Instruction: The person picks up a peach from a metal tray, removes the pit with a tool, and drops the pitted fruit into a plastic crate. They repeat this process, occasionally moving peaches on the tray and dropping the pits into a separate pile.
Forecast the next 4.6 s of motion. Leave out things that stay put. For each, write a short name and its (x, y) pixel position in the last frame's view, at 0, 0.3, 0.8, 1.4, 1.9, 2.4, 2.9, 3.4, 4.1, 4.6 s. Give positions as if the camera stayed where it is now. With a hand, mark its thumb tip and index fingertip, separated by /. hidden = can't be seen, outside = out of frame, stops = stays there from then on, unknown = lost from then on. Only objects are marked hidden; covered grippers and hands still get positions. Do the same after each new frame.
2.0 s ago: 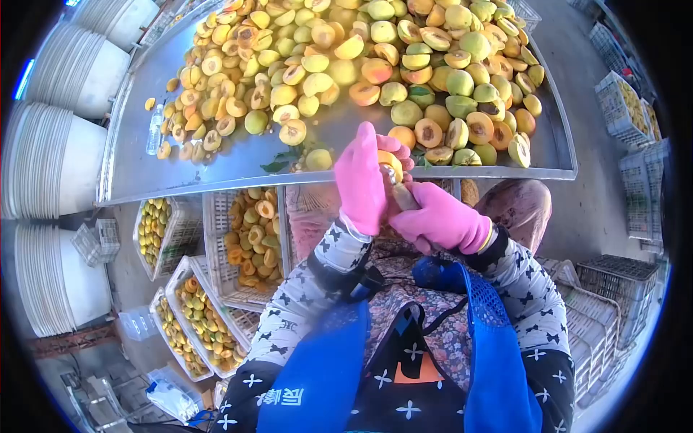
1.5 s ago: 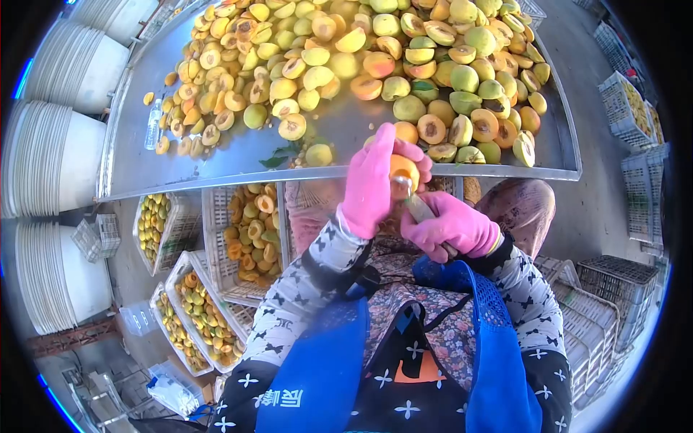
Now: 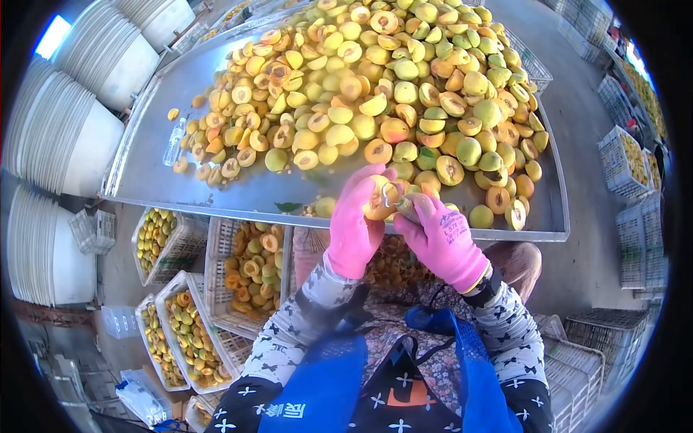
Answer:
metal pitting tool: (403, 205) (402, 216) (406, 221) (404, 221) (399, 223) (390, 218) (384, 241) (388, 253) (378, 295) hidden
pale yellow peach half: (378, 197) (380, 206) (391, 205) (384, 204) (384, 215) (381, 207) (370, 210) (378, 235) (325, 294) hidden
left hand: (370, 197)/(379, 167) (381, 195)/(386, 179) (403, 204)/(396, 181) (363, 195)/(385, 171) (393, 212)/(387, 194) (375, 184)/(380, 188) (385, 199)/(382, 196) (396, 211)/(398, 226) (352, 274)/(355, 282) (257, 260)/(244, 257)
right hand: (397, 222)/(412, 206) (399, 233)/(408, 220) (399, 237)/(408, 228) (401, 237)/(415, 226) (400, 241)/(412, 224) (385, 244)/(396, 203) (372, 260)/(375, 247) (386, 281)/(390, 283) (379, 324)/(378, 316) (416, 285)/(421, 275)

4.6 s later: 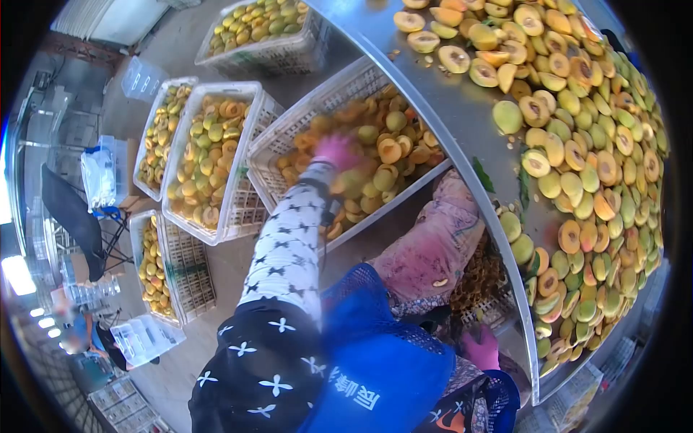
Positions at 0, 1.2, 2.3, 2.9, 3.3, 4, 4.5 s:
metal pitting tool: hidden hidden (527, 376) (530, 379) (548, 350) (537, 379) (487, 358)
yellow peach half: hidden hidden (570, 234) (557, 332) (561, 350) (561, 357) (467, 284)
left hand: (365, 158)/(351, 138) (346, 174)/(340, 148) (579, 226)/(584, 209) (572, 320)/(578, 311) (569, 349)/(580, 331) (577, 350)/(573, 346) (493, 281)/(495, 258)
right hand: (465, 336)/(474, 330) (472, 329)/(483, 325) (516, 381)/(536, 372) (515, 386)/(537, 375) (533, 357)/(551, 355) (521, 391)/(520, 383) (477, 372)/(487, 361)

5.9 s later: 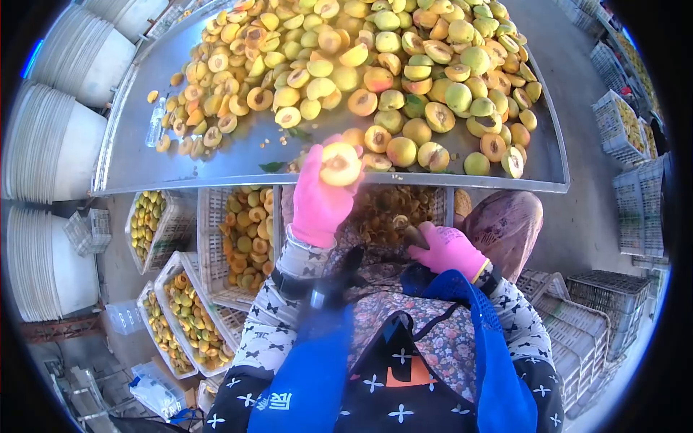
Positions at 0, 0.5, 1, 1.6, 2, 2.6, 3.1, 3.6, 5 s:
metal pitting tool: (413, 234) (412, 212) (394, 191) (380, 204) (391, 218) (415, 229) (416, 232) (383, 161) (431, 192)
yellow peach half: (339, 163) (352, 171) (372, 179) (371, 174) (385, 190) (276, 215) hidden hidden hidden
pale yellow peach half: (287, 117) (287, 117) (287, 117) (287, 117) (287, 117) (287, 117) (286, 110) (358, 147) (377, 216)
left hand: (312, 150)/(339, 141) (334, 154)/(348, 142) (365, 163)/(368, 148) (341, 143)/(376, 148) (382, 145)/(406, 178) (269, 181)/(286, 186) (298, 110)/(277, 106) (370, 145)/(363, 123) (385, 189)/(392, 171)
right hand: (415, 250)/(423, 236) (410, 231)/(413, 206) (395, 208)/(399, 183) (376, 224)/(387, 210) (383, 252)/(391, 255) (416, 248)/(425, 243) (415, 252)/(422, 242) (385, 181)/(397, 161) (419, 210)/(417, 189)

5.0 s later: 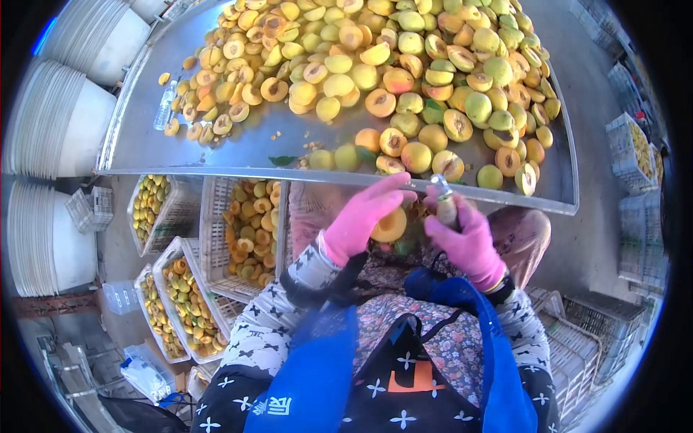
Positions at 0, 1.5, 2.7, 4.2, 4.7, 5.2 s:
metal pitting tool: (445, 205) (441, 145) (479, 162) (413, 182) (405, 198) (402, 205)
orange peach half: hidden hidden (446, 169) (406, 173) (399, 164) (396, 179)
left hand: (399, 198)/(407, 178) (411, 153)/(408, 140) (457, 176)/(466, 148) (404, 150)/(402, 139) (400, 144)/(406, 138) (395, 144)/(410, 156)
right hand: (431, 222)/(431, 199) (447, 159)/(451, 148) (459, 178)/(465, 159) (416, 210)/(426, 193) (398, 218)/(406, 205) (399, 230)/(402, 210)

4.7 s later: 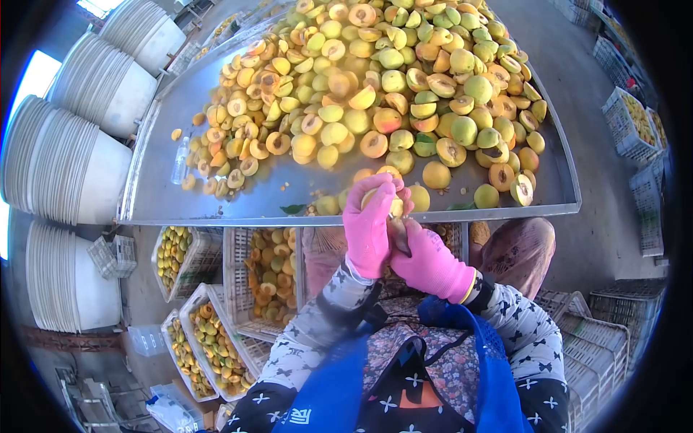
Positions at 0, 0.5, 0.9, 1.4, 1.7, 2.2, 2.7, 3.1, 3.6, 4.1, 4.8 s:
metal pitting tool: (398, 232) (397, 238) (396, 242) (392, 274) (433, 261) (462, 249) (419, 215) (427, 184) (407, 207) (407, 206) (404, 224)
orange peach half: (386, 202) (385, 216) (385, 212) (352, 225) hidden hidden hidden hidden hidden hidden hidden
yellow-orange peach half: (417, 198) (417, 198) (417, 198) (417, 198) (417, 198) (412, 186) (394, 204) (395, 200) (371, 187) (380, 197) (380, 203)
left hand: (384, 185)/(389, 178) (378, 186)/(396, 193) (367, 181)/(393, 197) (350, 191)/(370, 215) (307, 203)/(309, 196) (419, 190)/(421, 180) (377, 190)/(396, 168) (377, 193)/(392, 161) (348, 180)/(365, 149) (366, 181)/(372, 159) (392, 193)/(389, 183)
right hand: (395, 250)/(401, 237) (397, 260)/(398, 242) (389, 267)/(393, 256) (391, 301)/(393, 294) (438, 277)/(447, 262) (463, 265)/(467, 246) (419, 229)/(425, 207) (410, 213)/(414, 189) (413, 223)/(419, 201) (414, 224)/(418, 204) (409, 246)/(415, 231)

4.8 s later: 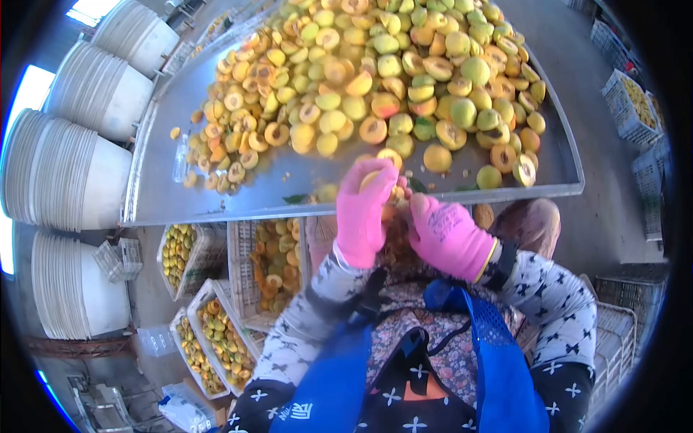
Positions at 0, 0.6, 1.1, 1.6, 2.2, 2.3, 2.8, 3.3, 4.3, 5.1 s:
metal pitting tool: (406, 208) (396, 225) (400, 220) (391, 209) (385, 204) (383, 234) (428, 233) (385, 194) (386, 230) (449, 225)
yellow-orange peach half: (381, 187) (383, 203) (391, 190) (378, 186) (358, 175) (342, 195) hidden hidden hidden hidden
yellow peach half: (327, 144) (327, 144) (327, 144) (327, 144) (327, 144) (327, 144) (323, 140) (346, 177) (376, 199) hidden
left hand: (392, 176)/(389, 165) (374, 167)/(394, 180) (381, 163)/(396, 173) (372, 167)/(379, 168) (360, 154)/(362, 147) (334, 168)/(357, 168) (337, 143)/(313, 137) (357, 174)/(348, 148) (350, 160)/(377, 178) (360, 169)/(343, 154)
right hand: (412, 229)/(418, 214) (395, 246)/(400, 225) (396, 243)/(397, 224) (395, 239)/(397, 214) (377, 233)/(379, 229) (388, 258)/(393, 251) (429, 252)/(433, 230) (385, 210)/(390, 186) (382, 252)/(387, 250) (449, 243)/(457, 228)

